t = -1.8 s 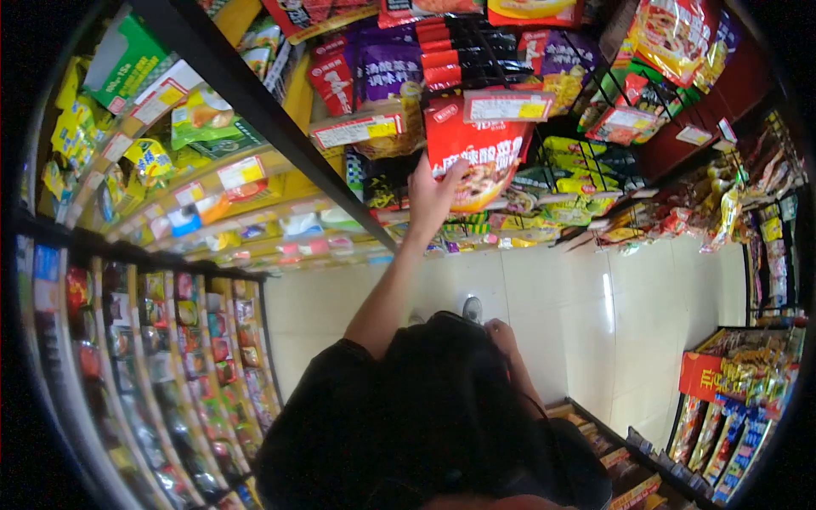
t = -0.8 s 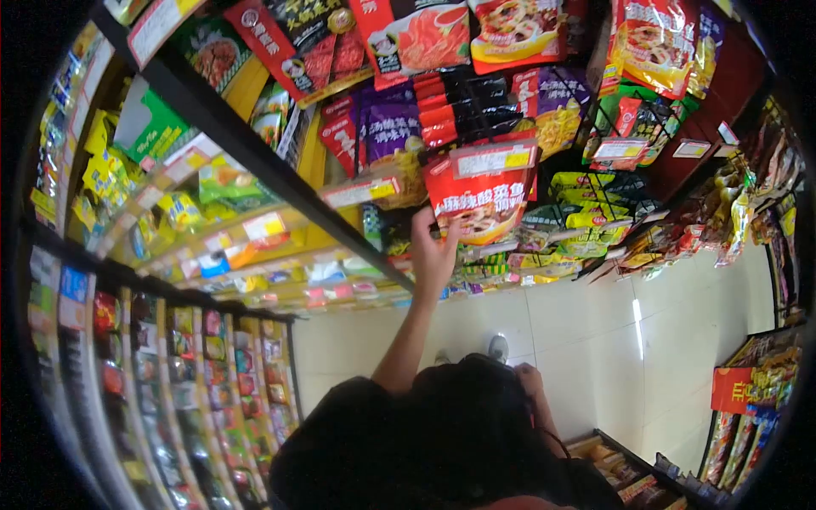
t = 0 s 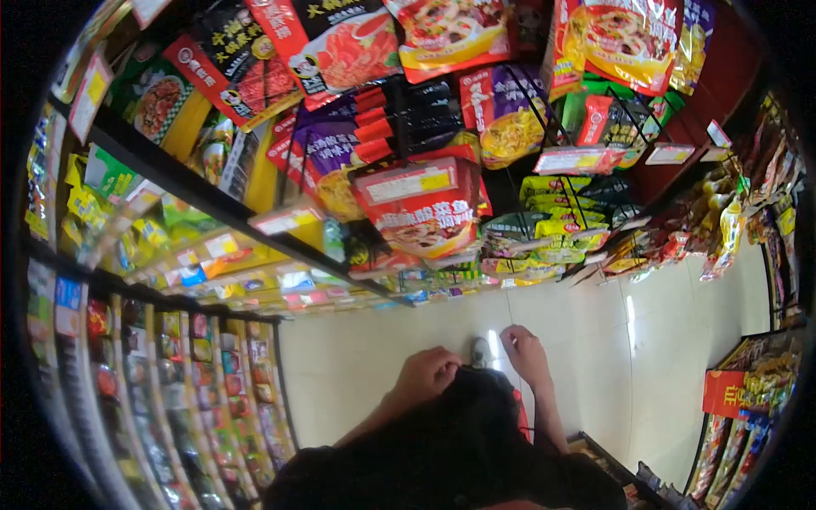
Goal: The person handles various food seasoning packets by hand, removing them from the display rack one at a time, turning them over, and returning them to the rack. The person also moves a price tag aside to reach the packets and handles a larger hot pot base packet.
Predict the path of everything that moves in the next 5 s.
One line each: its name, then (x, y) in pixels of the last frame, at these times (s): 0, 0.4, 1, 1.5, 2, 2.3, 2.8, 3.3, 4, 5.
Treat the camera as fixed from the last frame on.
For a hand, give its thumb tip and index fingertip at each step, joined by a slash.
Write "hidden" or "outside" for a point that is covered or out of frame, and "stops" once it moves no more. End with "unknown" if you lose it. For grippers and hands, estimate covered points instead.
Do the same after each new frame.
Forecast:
purple fish seasoning packet: (505, 115) (505, 115) (505, 115) (515, 123) (571, 208) (583, 257) (474, 318) (375, 313) (336, 247) (330, 182)
left hand: (453, 367)/(455, 363) (478, 366)/(479, 361) (459, 356)/(459, 353) (452, 357)/(451, 352) (439, 322)/(440, 320) (458, 263)/(445, 237) (423, 308)/(420, 302) (343, 278)/(341, 272) (296, 213)/(283, 204) (322, 180)/(304, 170)
right hand: (507, 337)/(506, 337) (520, 331)/(517, 328) (561, 158)/(547, 151) (545, 167)/(533, 167) (613, 256)/(603, 248) (622, 300)/(615, 285) (528, 338)/(520, 325) (433, 345)/(423, 334) (380, 286)/(382, 293) (472, 220)/(491, 187)

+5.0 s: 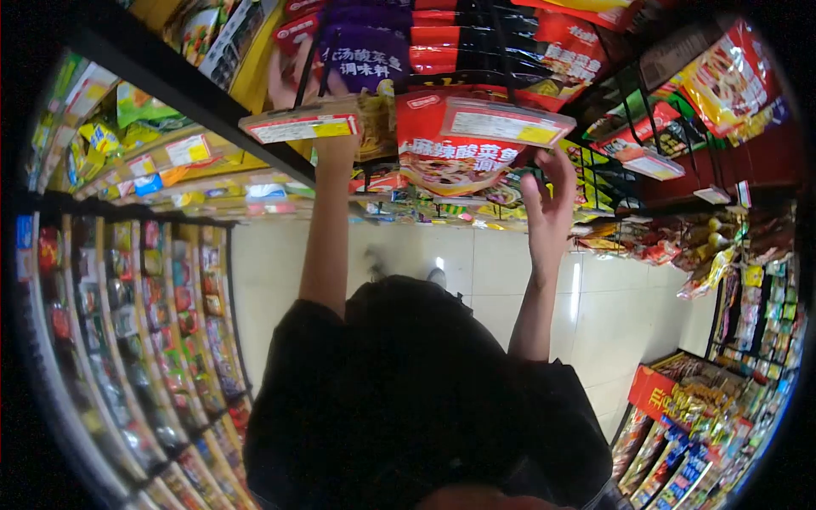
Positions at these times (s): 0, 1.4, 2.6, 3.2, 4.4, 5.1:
red fish seasoning packet: (459, 144) (581, 213) (599, 171) (603, 166) (568, 68) (568, 65)
left hand: (341, 77)/(322, 60) (562, 187)/(558, 182) (587, 156)/(579, 150) (590, 164)/(581, 158) (517, 267)/(521, 259) (504, 285)/(510, 281)
right hand: (527, 178)/(553, 149) (627, 207)/(628, 186) (633, 158)/(636, 146) (639, 162)/(643, 150) (599, 42)/(606, 55) (582, 103)/(615, 93)

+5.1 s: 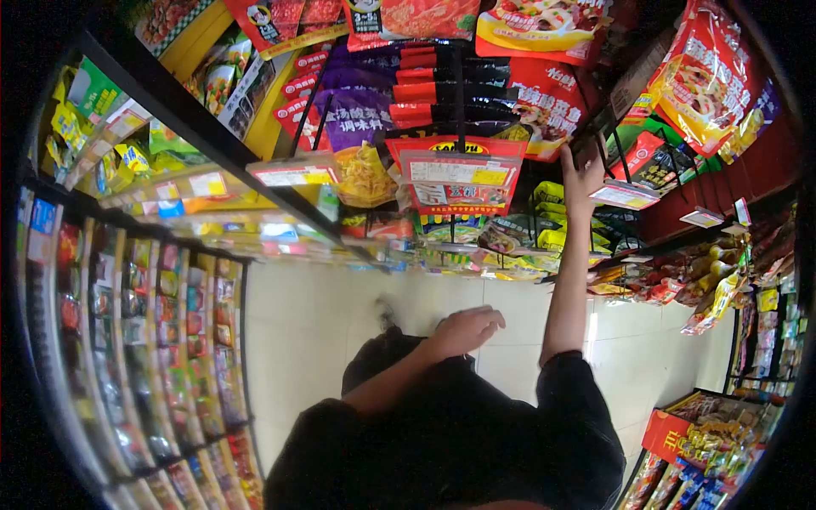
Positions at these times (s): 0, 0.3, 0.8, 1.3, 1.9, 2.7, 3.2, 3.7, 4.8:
red bean paste packet with blue label: (456, 178) (456, 178) (456, 183) (461, 201) (438, 188) (442, 186) (451, 186) stops
black and red tomato hot pot base packet: (650, 163) (650, 163) (650, 163) (650, 163) (650, 163) (650, 163) (650, 163) (641, 187) (524, 313)
left hand: (493, 328)/(499, 324) (416, 240)/(416, 234) (408, 198)/(399, 186) (425, 218)/(391, 190) (416, 207)/(402, 193) (424, 201)/(412, 202) (430, 207)/(417, 204) (430, 205)/(416, 202) (456, 298)/(454, 288)
right hand: (565, 145)/(597, 131) (538, 218)/(542, 207) (497, 198)/(509, 184) (496, 215)/(495, 211) (493, 201)/(493, 197) (546, 264)/(546, 255) (637, 235)/(631, 224) (629, 215)/(613, 206) (526, 331)/(530, 299)

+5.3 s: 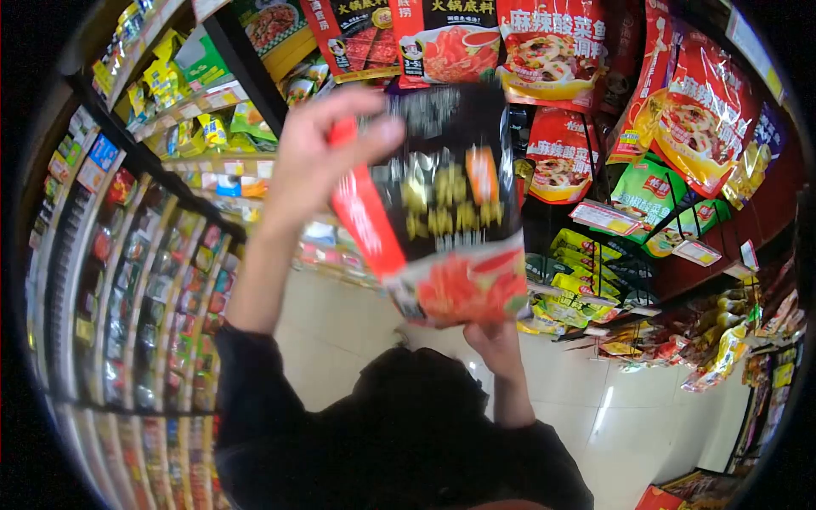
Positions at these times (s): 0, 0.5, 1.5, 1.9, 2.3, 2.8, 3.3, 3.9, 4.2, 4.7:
black and red tomato hot pot base packet: (436, 204) (425, 74) (427, 67) (443, 39) (445, 31) stops
red fish seasoning packet: (555, 45) (555, 45) (555, 45) (555, 45) (555, 45) (555, 45) (560, 56) (589, 96) (601, 82) (590, 85)
left hand: (392, 132)/(385, 111) outside outside outside outside outside outside outside outside outside
right hand: (460, 331)/(471, 291) (466, 318)/(453, 314) (455, 331)/(448, 321) (459, 325)/(452, 320) (470, 336)/(465, 329) (475, 334)/(468, 330) (481, 364)/(475, 361) (483, 364)/(475, 359) (483, 364)/(476, 360) (492, 360)/(486, 355)

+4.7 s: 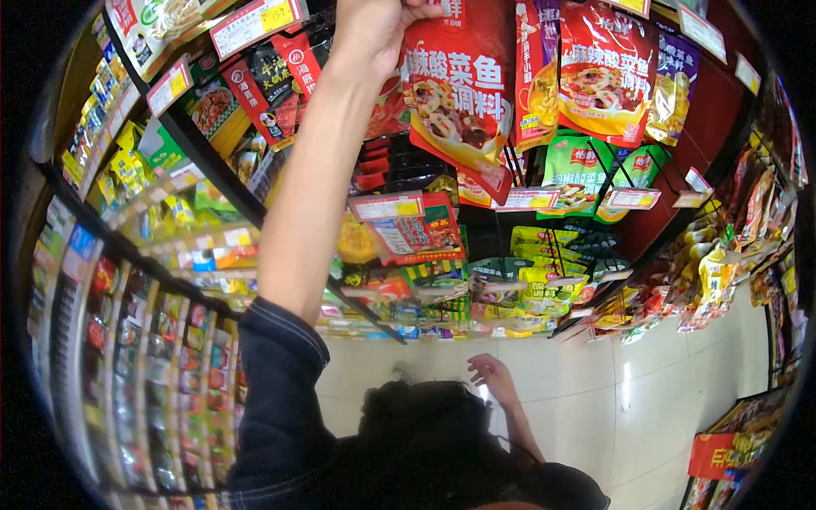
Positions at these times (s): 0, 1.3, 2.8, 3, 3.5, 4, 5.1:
red fish seasoning packet: (462, 92) (492, 331) (515, 227) (515, 225) (508, 201) (490, 162) (489, 165)
left hand: outside (473, 277)/(476, 280) (507, 200)/(507, 189) (503, 198)/(507, 185) (503, 170)/(500, 163) (523, 184)/(498, 144) (471, 333)/(475, 331)
right hand: (478, 365)/(471, 362) (476, 356)/(498, 299) (531, 207)/(532, 201) (531, 208)/(531, 204) (522, 179)/(521, 185) (510, 147)/(511, 149) (591, 218)/(582, 211)

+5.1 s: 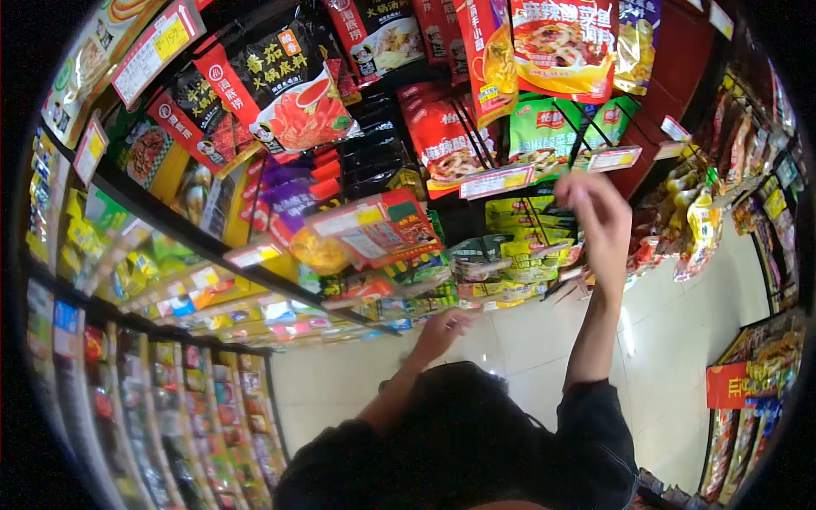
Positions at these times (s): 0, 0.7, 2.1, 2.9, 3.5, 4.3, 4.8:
purple fish seasoning packet: (491, 54) (491, 54) (572, 170) (403, 327) (312, 313) (285, 267) (289, 246)
left hand: (464, 323)/(468, 320) (374, 342)/(379, 342) (417, 324)/(425, 322) (351, 316)/(354, 302) (291, 291)/(289, 289) (265, 245)/(253, 236) (278, 235)/(254, 221)
right hand: (575, 192)/(564, 184) (521, 79)/(525, 83) (591, 340)/(606, 339) (475, 380)/(472, 385) (311, 291)/(314, 278) (285, 240)/(289, 235) (286, 212)/(294, 207)

